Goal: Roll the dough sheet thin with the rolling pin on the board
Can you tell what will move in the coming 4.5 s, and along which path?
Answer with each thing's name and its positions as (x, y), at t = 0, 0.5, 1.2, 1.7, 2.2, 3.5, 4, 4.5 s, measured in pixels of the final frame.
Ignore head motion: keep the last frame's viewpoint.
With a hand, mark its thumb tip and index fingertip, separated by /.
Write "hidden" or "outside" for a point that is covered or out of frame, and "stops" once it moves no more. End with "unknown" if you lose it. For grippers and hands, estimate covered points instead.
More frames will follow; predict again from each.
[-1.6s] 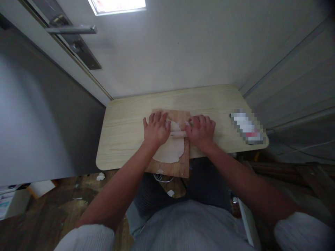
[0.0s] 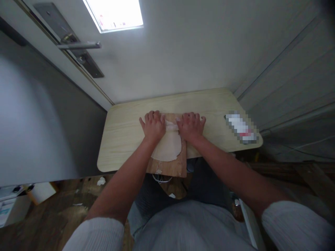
wooden rolling pin: (172, 128) (171, 128) (170, 121) (170, 123) (174, 137) (173, 121) (174, 124) (175, 136)
left hand: (163, 118)/(160, 113) (163, 117)/(160, 112) (163, 105)/(159, 106) (164, 112)/(161, 109) (169, 140)/(165, 129) (168, 109)/(166, 103) (169, 117)/(167, 111) (171, 141)/(169, 131)
right hand: (177, 120)/(183, 119) (176, 121)/(179, 114) (172, 109)/(178, 105) (174, 114)/(179, 108) (181, 142)/(186, 129) (177, 112)/(180, 106) (179, 119)/(181, 112) (183, 145)/(185, 132)

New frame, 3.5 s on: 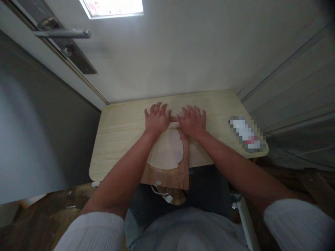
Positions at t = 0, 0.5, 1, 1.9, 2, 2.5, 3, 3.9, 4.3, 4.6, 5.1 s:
wooden rolling pin: (174, 125) (176, 129) (178, 143) (161, 158) (160, 156) (157, 147) (157, 147) (152, 158) (144, 150) (153, 152) (157, 153)
left hand: (170, 112)/(168, 105) (172, 121)/(169, 114) (173, 150)/(171, 137) (159, 168)/(153, 153) (157, 165)/(152, 150) (149, 146)/(145, 135) (149, 147)/(146, 137) (150, 171)/(145, 164) (134, 174)/(134, 169) (144, 178)/(143, 172) (151, 177)/(148, 170)
right hand: (180, 115)/(183, 108) (182, 124)/(184, 115) (187, 154)/(188, 139) (167, 142)/(168, 130) (166, 139)/(166, 127) (158, 124)/(160, 116) (159, 123)/(162, 118) (158, 131)/(158, 126) (163, 121)/(163, 123) (168, 129)/(168, 127) (187, 143)/(187, 146)

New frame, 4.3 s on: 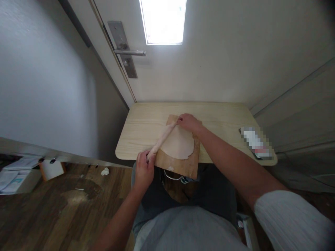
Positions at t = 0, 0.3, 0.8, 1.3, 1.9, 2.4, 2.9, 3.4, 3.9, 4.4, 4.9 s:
wooden rolling pin: (162, 140) (169, 143) (173, 143) (181, 145) (177, 154) (179, 150) (179, 147) (177, 144) (176, 141) (174, 137) (172, 135)
pale dough sheet: (176, 142) (176, 142) (183, 145) (185, 149) (182, 147) stops
left hand: (153, 155)/(152, 152) (160, 160)/(159, 157) (166, 160)/(164, 156) (172, 162)/(169, 157) (168, 163)/(166, 158) (175, 149)/(172, 139) (173, 144)/(171, 136) (171, 138)/(170, 131) (170, 133)/(169, 128) (167, 127)/(166, 125) (166, 121)/(164, 122)
right hand: (180, 120)/(179, 122) (183, 127)/(183, 126) (198, 141)/(198, 144) (204, 137)/(207, 135) (187, 141)/(185, 133) (182, 139)/(181, 129) (180, 135)/(181, 126) (180, 131)/(181, 123) (178, 127)/(179, 122) (176, 120)/(178, 119) (175, 118)/(177, 118)

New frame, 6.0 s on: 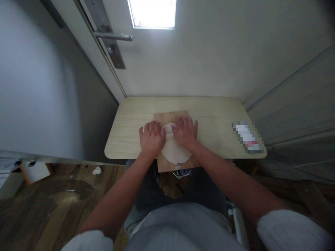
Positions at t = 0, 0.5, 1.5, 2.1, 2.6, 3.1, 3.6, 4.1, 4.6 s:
wooden rolling pin: (169, 135) (170, 137) (167, 129) (167, 127) (166, 125) (166, 123) (166, 123) (167, 126) (169, 133)
left hand: (164, 129)/(161, 124) (165, 132)/(162, 127) (163, 119)/(160, 116) (161, 115)/(159, 116) (160, 112)/(158, 114) (159, 108)/(156, 112) (159, 107)/(156, 110) (162, 115)/(159, 115) (161, 130)/(157, 134)
right hand: (174, 125)/(176, 118) (174, 128)/(178, 120) (170, 116)/(174, 113) (170, 112)/(174, 111) (169, 108)/(174, 108) (168, 104)/(174, 105) (169, 103)/(174, 104) (172, 112)/(175, 107) (178, 127)/(180, 118)

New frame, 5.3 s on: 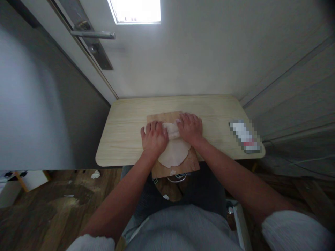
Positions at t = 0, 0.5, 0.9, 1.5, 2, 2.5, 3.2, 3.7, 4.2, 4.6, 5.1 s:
wooden rolling pin: (173, 135) (171, 131) (170, 128) (170, 126) (169, 125) (167, 123) (172, 127) (177, 129) (183, 116) (178, 116) (165, 114)
left hand: (165, 130)/(163, 124) (164, 121)/(162, 117) (163, 116)/(160, 117) (162, 112)/(158, 115) (162, 109)/(158, 113) (162, 104)/(158, 109) (169, 124)/(166, 121) (166, 131)/(167, 123) (162, 128)/(162, 120) (161, 127)/(160, 121) (156, 132)/(155, 129)
right hand: (178, 120)/(181, 115) (176, 117)/(178, 113) (175, 115)/(177, 112) (174, 112)/(176, 111) (173, 110)/(177, 113) (172, 109)/(177, 111) (178, 124)/(180, 119) (184, 134)/(186, 130) (190, 128)/(192, 131) (186, 128)/(188, 129) (174, 125)/(177, 125)

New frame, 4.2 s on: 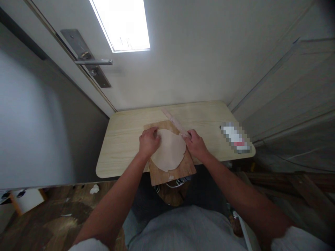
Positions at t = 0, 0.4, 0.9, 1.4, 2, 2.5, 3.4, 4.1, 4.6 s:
wooden rolling pin: (176, 124) (171, 124) (160, 123) (168, 142) (166, 156) (170, 159) (170, 152) stops
pale dough sheet: (168, 150) (167, 151) (166, 155) stops
left hand: (158, 136)/(158, 128) (157, 135)/(156, 129) (153, 140)/(152, 138) (145, 146)/(145, 145) (144, 147)/(144, 144) (158, 155)/(158, 147) (159, 146)/(158, 135) (161, 149)/(158, 142) (170, 158)/(167, 153)
right hand: (183, 135)/(186, 136) (179, 134)/(182, 135) (169, 132)/(171, 132) (181, 152)/(182, 147) (180, 163)/(181, 156) (181, 145)/(181, 142) (179, 135)/(180, 133) (178, 137)/(181, 133) (177, 145)/(178, 140)

